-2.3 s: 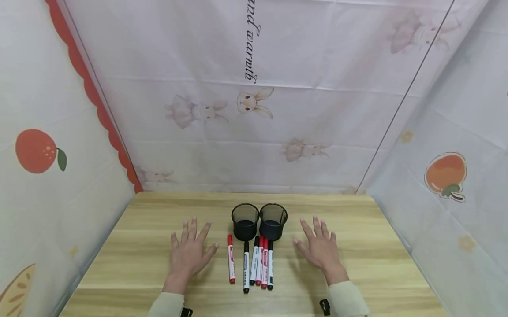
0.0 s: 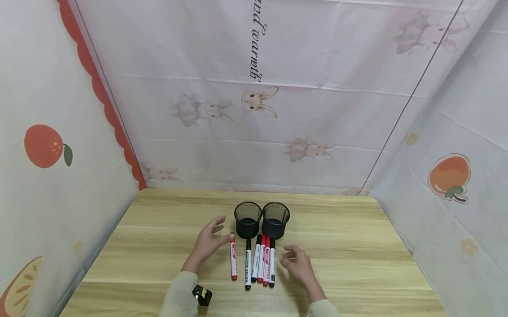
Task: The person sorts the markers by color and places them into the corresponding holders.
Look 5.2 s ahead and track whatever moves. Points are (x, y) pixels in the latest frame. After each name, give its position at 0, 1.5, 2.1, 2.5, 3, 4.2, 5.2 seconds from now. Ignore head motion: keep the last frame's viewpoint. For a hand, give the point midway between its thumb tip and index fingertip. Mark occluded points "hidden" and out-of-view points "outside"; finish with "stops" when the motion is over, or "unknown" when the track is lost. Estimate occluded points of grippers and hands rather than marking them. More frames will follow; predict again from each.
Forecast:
black-capped white marker: (272, 262) (274, 263) (276, 263) (277, 265) (278, 264) (285, 239) (280, 217)
left hand: (226, 225) (241, 212) stops
right hand: (278, 253) (272, 252) (272, 254) (273, 254) (273, 253) (283, 231) (281, 215)

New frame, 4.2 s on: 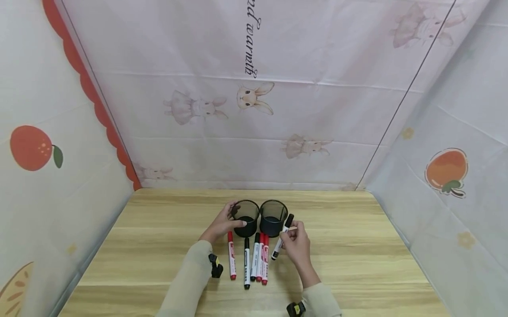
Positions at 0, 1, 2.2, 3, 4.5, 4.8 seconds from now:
black-capped white marker: (283, 237) (278, 216) (263, 212) (253, 215) (247, 216) (247, 216)
right hand: (281, 229) (278, 213) (264, 210) (256, 213) (260, 222) (261, 225)

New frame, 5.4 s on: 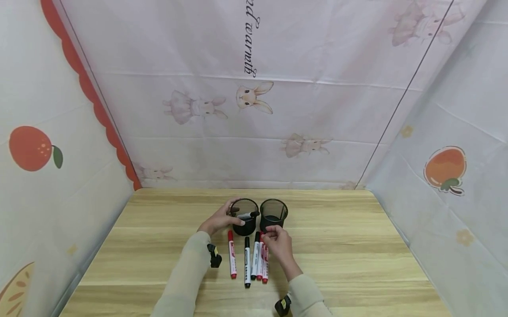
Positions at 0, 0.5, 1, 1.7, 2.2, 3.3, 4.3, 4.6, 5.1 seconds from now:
black-capped white marker: (247, 262) (247, 262) (247, 262) (247, 262) (248, 262) (246, 261) (257, 249) (260, 243) (261, 235)
right hand: (261, 233) (258, 239) (251, 247) (243, 250) (243, 250) (242, 252) (253, 239) (256, 233) (261, 227)

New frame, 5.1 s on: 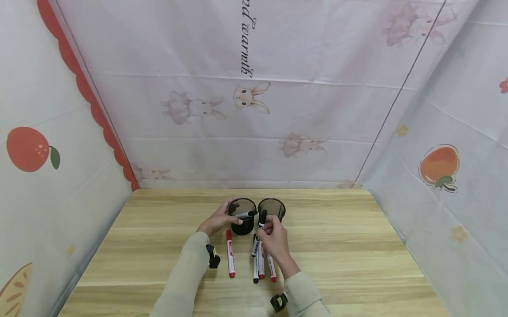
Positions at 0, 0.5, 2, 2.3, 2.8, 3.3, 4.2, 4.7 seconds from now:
black-capped white marker: (259, 233) (257, 230) (264, 213) (262, 211) (258, 210) (252, 213) (249, 215) (246, 213)
right hand: (259, 225) (256, 222) (264, 208) (263, 207) (259, 209) (253, 214) stops

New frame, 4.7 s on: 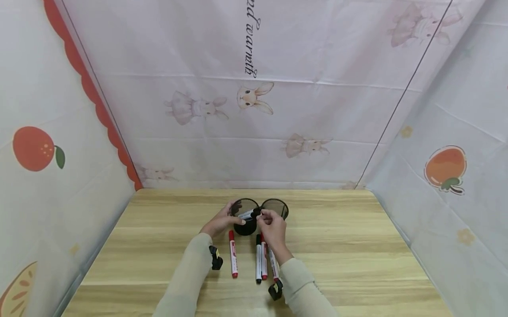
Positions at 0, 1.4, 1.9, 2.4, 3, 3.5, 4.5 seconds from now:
black-capped white marker: (259, 259) (259, 259) (259, 259) (258, 258) (258, 258) (258, 258) (262, 246)
right hand: (256, 214) (253, 241) (249, 244) (248, 248) (250, 246) (250, 246) (255, 233)

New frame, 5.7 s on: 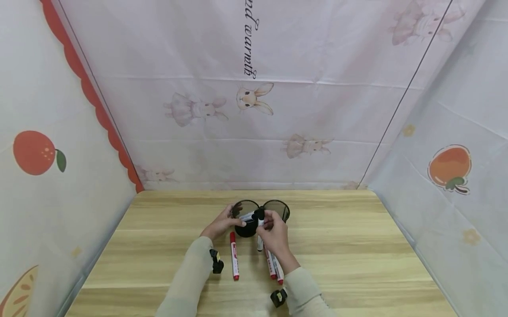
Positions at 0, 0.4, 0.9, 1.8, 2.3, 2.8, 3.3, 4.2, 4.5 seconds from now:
black-capped white marker: (260, 230) (261, 225) (265, 218) (263, 211) (260, 213) (256, 215) (251, 215) stops
right hand: (258, 220) (259, 217) (263, 212) (264, 208) (261, 210) (258, 212) (255, 215) stops

